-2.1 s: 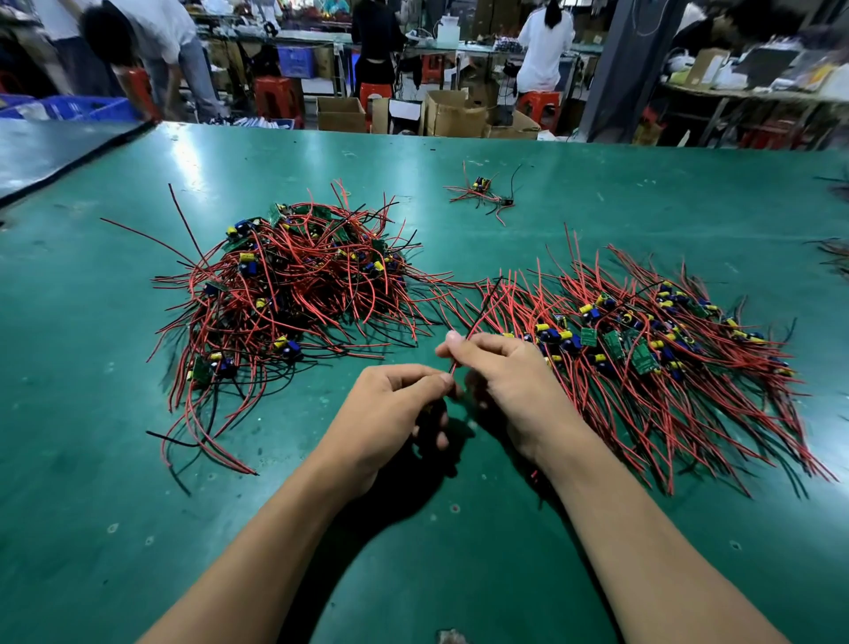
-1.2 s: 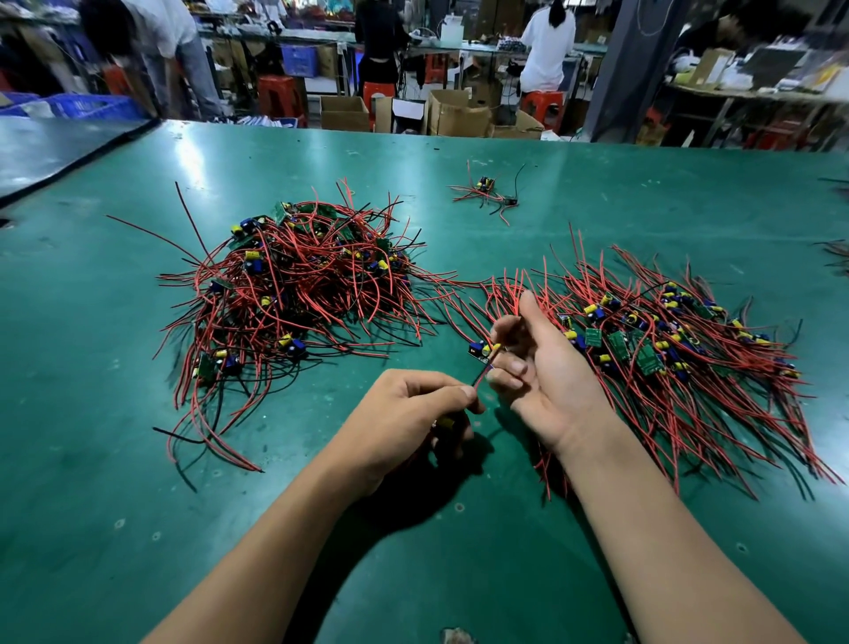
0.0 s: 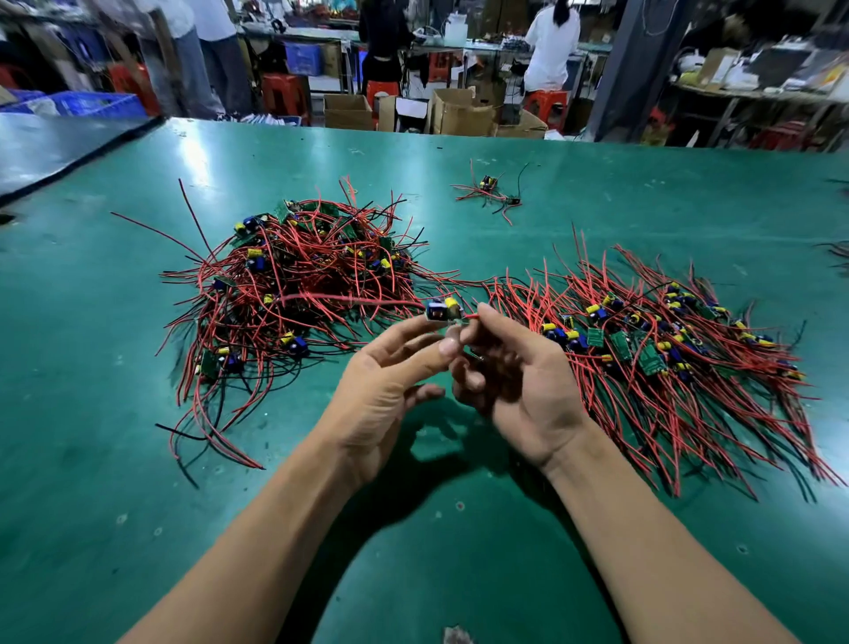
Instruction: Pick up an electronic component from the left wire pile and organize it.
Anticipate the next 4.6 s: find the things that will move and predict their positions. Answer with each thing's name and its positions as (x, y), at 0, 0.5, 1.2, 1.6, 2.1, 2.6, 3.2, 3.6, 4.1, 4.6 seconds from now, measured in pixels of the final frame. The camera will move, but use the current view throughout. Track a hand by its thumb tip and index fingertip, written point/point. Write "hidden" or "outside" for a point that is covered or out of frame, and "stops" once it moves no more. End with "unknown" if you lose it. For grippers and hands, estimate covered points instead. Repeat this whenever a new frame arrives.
small circuit board with red wires: (443, 309) (461, 357) (453, 392) (448, 405) (435, 416) (444, 425) (436, 419) (436, 425) (425, 419) (431, 424)
left hand: (451, 348)/(448, 324) (449, 344)/(463, 343) (450, 369)/(454, 368) (458, 376)/(461, 380) (454, 386)/(463, 390) (473, 397)/(473, 402) (461, 380)/(460, 397) (466, 385)/(464, 400) (453, 378)/(466, 382) (467, 387)/(472, 401)
right hand: (479, 308)/(471, 342) (449, 331)/(437, 350) (444, 349)/(429, 354) (438, 346)/(421, 356) (431, 347)/(410, 367) (481, 304)/(440, 336) (446, 330)/(426, 357) (489, 302)/(463, 330) (435, 345)/(417, 360) (475, 319)/(466, 316)

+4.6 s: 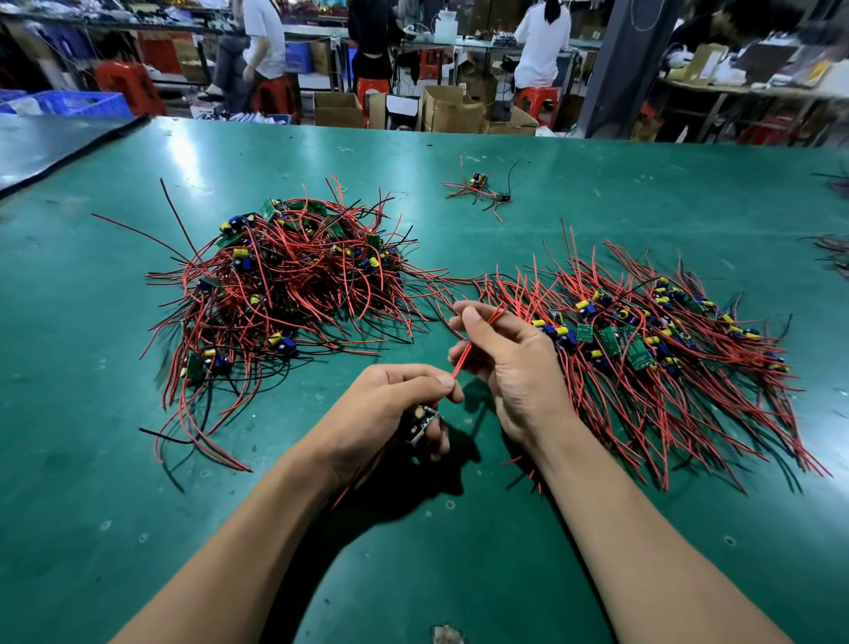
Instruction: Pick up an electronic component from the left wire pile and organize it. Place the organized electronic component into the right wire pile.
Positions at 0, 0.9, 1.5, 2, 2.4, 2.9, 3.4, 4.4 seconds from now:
small circuit board with red wires: (419, 422) (439, 398) (494, 342) hidden hidden hidden hidden hidden
small circuit board with red and black wires: (281, 344) (281, 344) (281, 344) (270, 339) (305, 337) (342, 366) (368, 331) (417, 344)
left hand: (455, 384)/(460, 399) (395, 319)/(452, 367) (356, 335)/(365, 340) (325, 351)/(337, 338) (377, 348)/(386, 341) (432, 361)/(437, 353) (347, 326)/(356, 311) (428, 358)/(420, 326)
right hand: (463, 315)/(454, 313) (451, 306)/(476, 289) (480, 338)/(495, 307) (437, 362)/(447, 344) (427, 370)/(433, 343) (439, 395)/(406, 380) (447, 322)/(439, 327) (504, 287)/(484, 288)

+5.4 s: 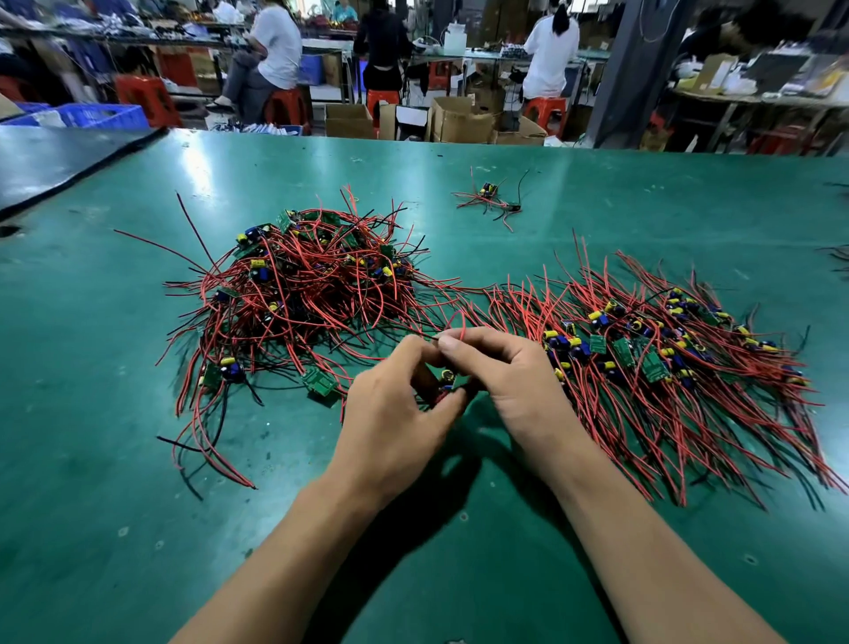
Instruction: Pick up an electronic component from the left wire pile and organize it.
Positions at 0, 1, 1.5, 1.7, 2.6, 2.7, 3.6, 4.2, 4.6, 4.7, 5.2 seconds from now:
small circuit board with red and black wires: (444, 386) (467, 411) (431, 406) (448, 417) (450, 415) (455, 421) (421, 404) (439, 413) (423, 404) stops
left hand: (468, 385)/(442, 367) (481, 394)/(491, 382) (456, 374)/(470, 382) (474, 390)/(488, 402) (464, 384)/(477, 390) (470, 387)/(481, 397) (446, 366)/(458, 382) (462, 383)/(472, 400) (451, 378)/(459, 392) (450, 378)/(458, 395) (447, 385)/(455, 404)
right hand: (437, 338)/(434, 337) (466, 333)/(456, 312) (450, 343)/(430, 346) (478, 317)/(465, 328) (466, 324)/(448, 357) (483, 320)/(466, 346) (443, 343)/(416, 347) (507, 301)/(493, 317) (440, 339)/(418, 350) (455, 329)/(436, 343) (506, 311)/(498, 322)

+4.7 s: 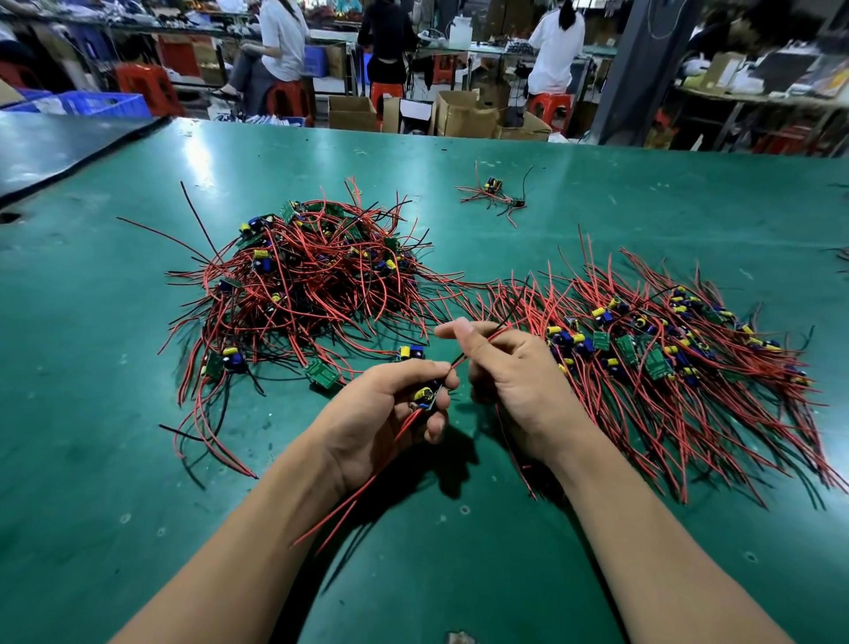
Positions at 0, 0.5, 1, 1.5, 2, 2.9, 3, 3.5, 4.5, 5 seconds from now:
small circuit board with red and black wires: (424, 397) (424, 401) (428, 397) (455, 355) (518, 343) hidden hidden hidden hidden hidden
small circuit board with blue and yellow parts: (411, 353) (411, 353) (411, 353) (411, 353) (411, 353) (443, 339) (445, 340) (455, 332) (481, 380) (443, 380)
left hand: (452, 371)/(460, 387) (449, 377)/(457, 396) (449, 363)/(462, 385) (400, 308)/(447, 324) (420, 372)/(404, 335) (430, 333)/(437, 350) (433, 333)/(439, 355) (453, 361)/(443, 356) (477, 367)/(484, 372) (457, 357)/(476, 371)
right hand: (458, 322)/(438, 336) (508, 306)/(501, 316) (528, 289)/(507, 321) (432, 350)/(446, 317) (486, 330)/(494, 308) (439, 357)/(439, 317) (437, 359)/(438, 322) (451, 351)/(442, 320) (491, 292)/(430, 320) (467, 309)/(431, 333)

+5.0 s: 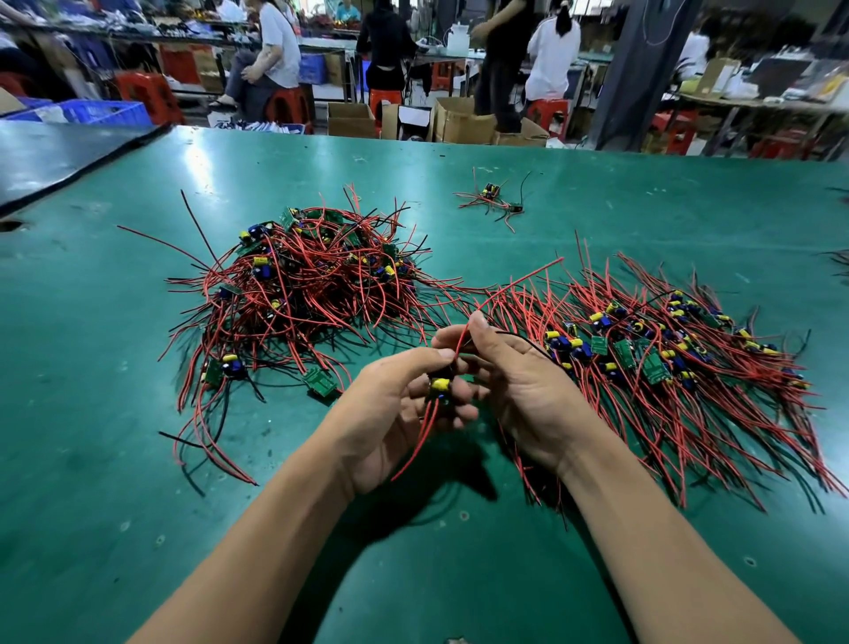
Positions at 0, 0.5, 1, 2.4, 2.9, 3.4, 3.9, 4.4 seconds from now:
small circuit board with blue and yellow parts: (442, 386) (449, 410) (445, 427) (426, 429) (414, 402) (432, 422) (429, 421) (440, 426)
left hand: (456, 363)/(475, 377) (463, 387)/(473, 398) (464, 405)/(470, 414) (460, 403)/(471, 418) (445, 370)/(453, 388) (468, 397)/(467, 416) (460, 387)/(468, 405) (473, 399)/(478, 415)
right hand: (465, 315)/(430, 339) (452, 322)/(426, 370) (456, 359)/(437, 367) (496, 305)/(470, 350) (437, 337)/(416, 359) (507, 297)/(497, 329) (492, 305)/(460, 337) (506, 312)/(496, 335)

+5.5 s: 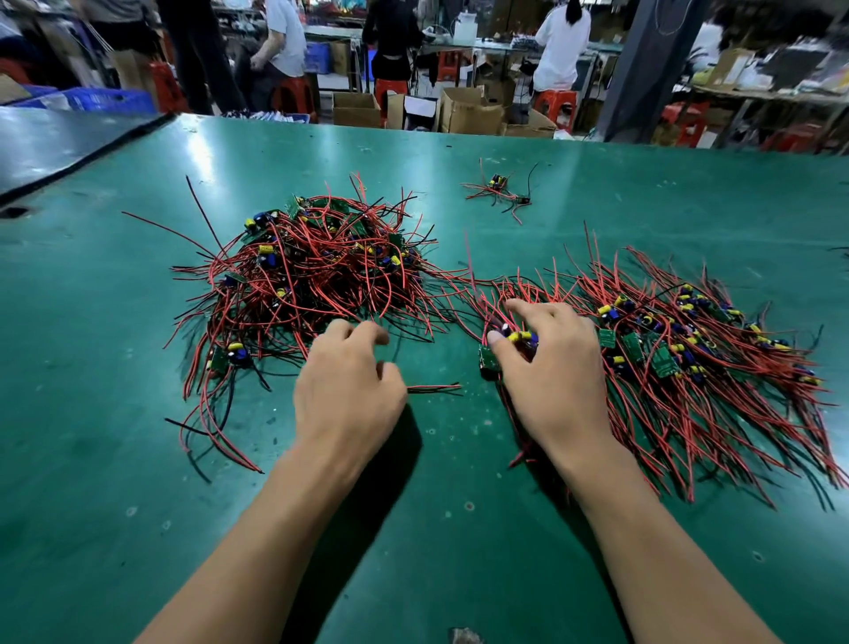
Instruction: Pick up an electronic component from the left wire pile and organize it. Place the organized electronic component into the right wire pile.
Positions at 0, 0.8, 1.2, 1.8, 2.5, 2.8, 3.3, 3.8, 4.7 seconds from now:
small green circuit board with wires: hidden (417, 379) (429, 374) (454, 363) (444, 397) (444, 404) (453, 432) (437, 408) (414, 354)
left hand: (384, 359)/(381, 338) (418, 384)/(424, 356) (388, 318)/(387, 318) (453, 337)/(465, 360) (451, 363)/(460, 381) (458, 361)/(461, 394) (484, 392)/(483, 422) (458, 368)/(465, 397) (415, 320)/(434, 330)
right hand: (494, 332)/(508, 302) (462, 356)/(459, 356) (467, 342)/(465, 345) (452, 327)/(439, 338) (446, 338)/(439, 361) (452, 337)/(437, 364) (518, 301)/(512, 333) (453, 330)/(437, 358) (464, 336)/(463, 326)

